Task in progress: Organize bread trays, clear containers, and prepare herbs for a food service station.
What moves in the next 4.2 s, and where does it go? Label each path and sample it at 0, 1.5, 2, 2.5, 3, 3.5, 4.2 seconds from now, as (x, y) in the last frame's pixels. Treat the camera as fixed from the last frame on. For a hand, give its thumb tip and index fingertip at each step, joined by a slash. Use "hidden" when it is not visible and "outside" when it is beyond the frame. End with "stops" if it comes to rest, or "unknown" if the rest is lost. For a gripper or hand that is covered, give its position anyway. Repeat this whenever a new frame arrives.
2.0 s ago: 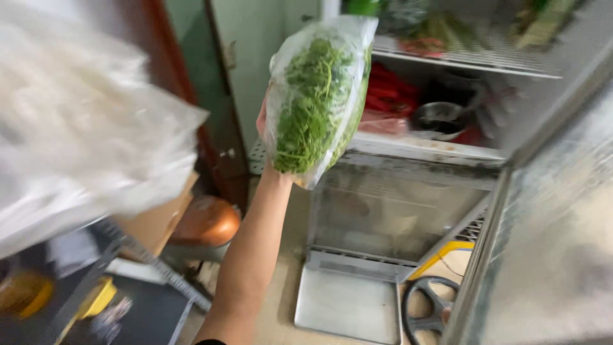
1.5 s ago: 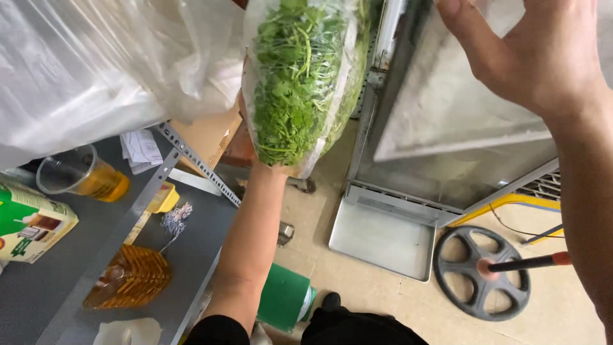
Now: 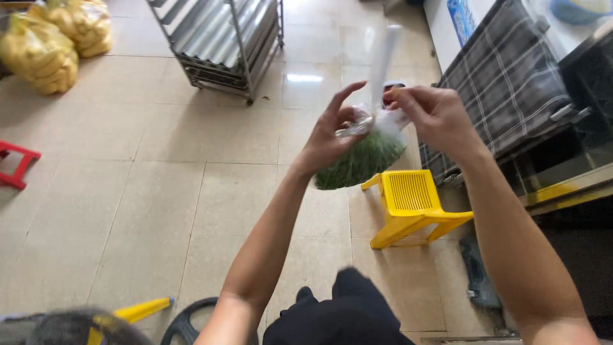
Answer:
clear plastic herb bag: (362, 153) outside outside outside outside outside outside
bunch of green cilantro: (356, 165) outside outside outside outside outside outside
left hand: (368, 136)/(361, 86) outside outside outside outside outside outside
right hand: (397, 107)/(389, 99) outside outside outside outside outside outside

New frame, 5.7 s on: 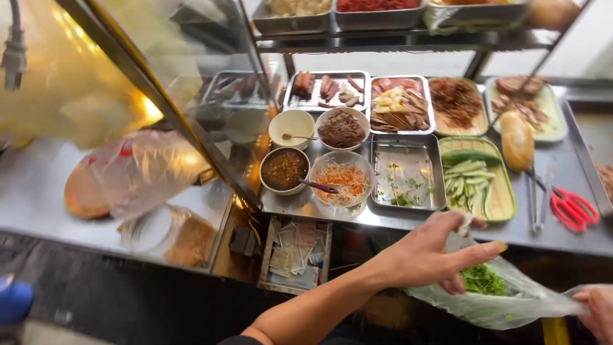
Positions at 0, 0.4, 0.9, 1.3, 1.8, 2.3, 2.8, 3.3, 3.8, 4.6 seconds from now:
clear plastic herb bag: (488, 290) (467, 248) (567, 182) (568, 191) (552, 201) (562, 209) (574, 202) (571, 199) (552, 193) (572, 201)
bunch of green cilantro: (479, 281) (487, 249) outside outside (592, 180) (589, 178) (612, 159) (550, 183) (522, 194) (569, 174)
left hand: (500, 248)/(475, 227) (492, 228)/(453, 205) outside/(601, 105) (600, 167)/(573, 153) (599, 163)/(582, 149) (567, 150)/(555, 139) (560, 136)/(554, 132) (594, 144)/(582, 129) (601, 147)/(578, 132) (579, 161)/outside
right hand: (570, 299)/(566, 299) (598, 231)/(587, 219) outside outside (577, 196)/(572, 195) (583, 196)/(583, 194) outside (545, 200)/(539, 158) (552, 204)/(520, 168) (581, 196)/(560, 163)

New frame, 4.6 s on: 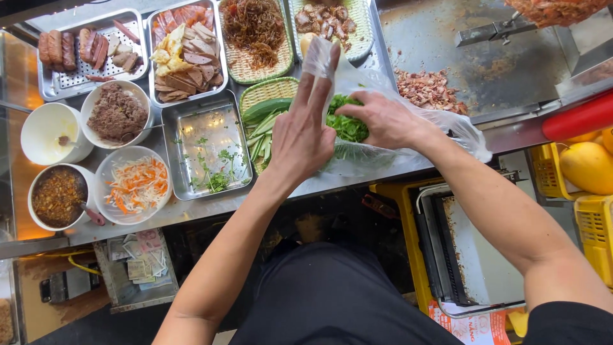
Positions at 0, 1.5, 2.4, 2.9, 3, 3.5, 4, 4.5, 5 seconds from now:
clear plastic herb bag: (374, 134) (368, 120) (369, 111) (370, 102) stops
bunch of green cilantro: (347, 121) (364, 87) (392, 37) (341, 2) (288, 12) (199, 138) (199, 147) (190, 147) (191, 145)
left hand: (318, 130)/(328, 55) (310, 110)/(310, 57) (319, 94)/(315, 56) (241, 93)/(272, 96) (221, 109)/(252, 108) (174, 191)/(187, 184) (212, 189)/(205, 184) (198, 178)/(200, 178) (197, 178)/(198, 175)
right hand: (360, 142)/(338, 110) (381, 107)/(365, 60) (405, 57)/(397, 36) outside outside (197, 137)/(191, 113) (191, 137)/(204, 108) (212, 175)/(216, 166) (206, 162)/(209, 154)

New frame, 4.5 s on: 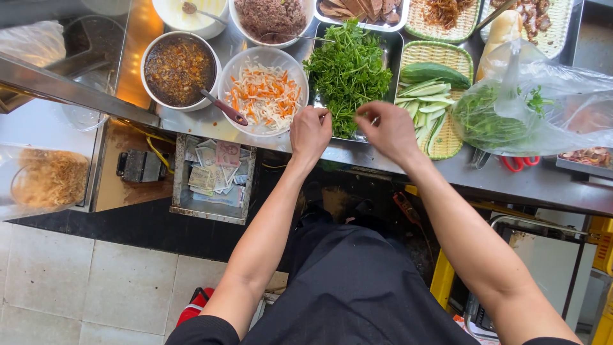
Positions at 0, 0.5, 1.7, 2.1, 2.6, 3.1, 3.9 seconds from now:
left hand: (328, 113)/(327, 113) (334, 113)/(332, 109) (318, 106)/(316, 102) (330, 107)/(341, 112) (348, 121)/(347, 113) (362, 128)/(357, 118) (323, 111)/(322, 108)
right hand: (358, 116)/(361, 108) (356, 100)/(359, 92) (364, 108)/(364, 103) (378, 85)/(378, 63) (363, 120)/(367, 118) (378, 123)/(379, 118) (385, 114)/(385, 109)

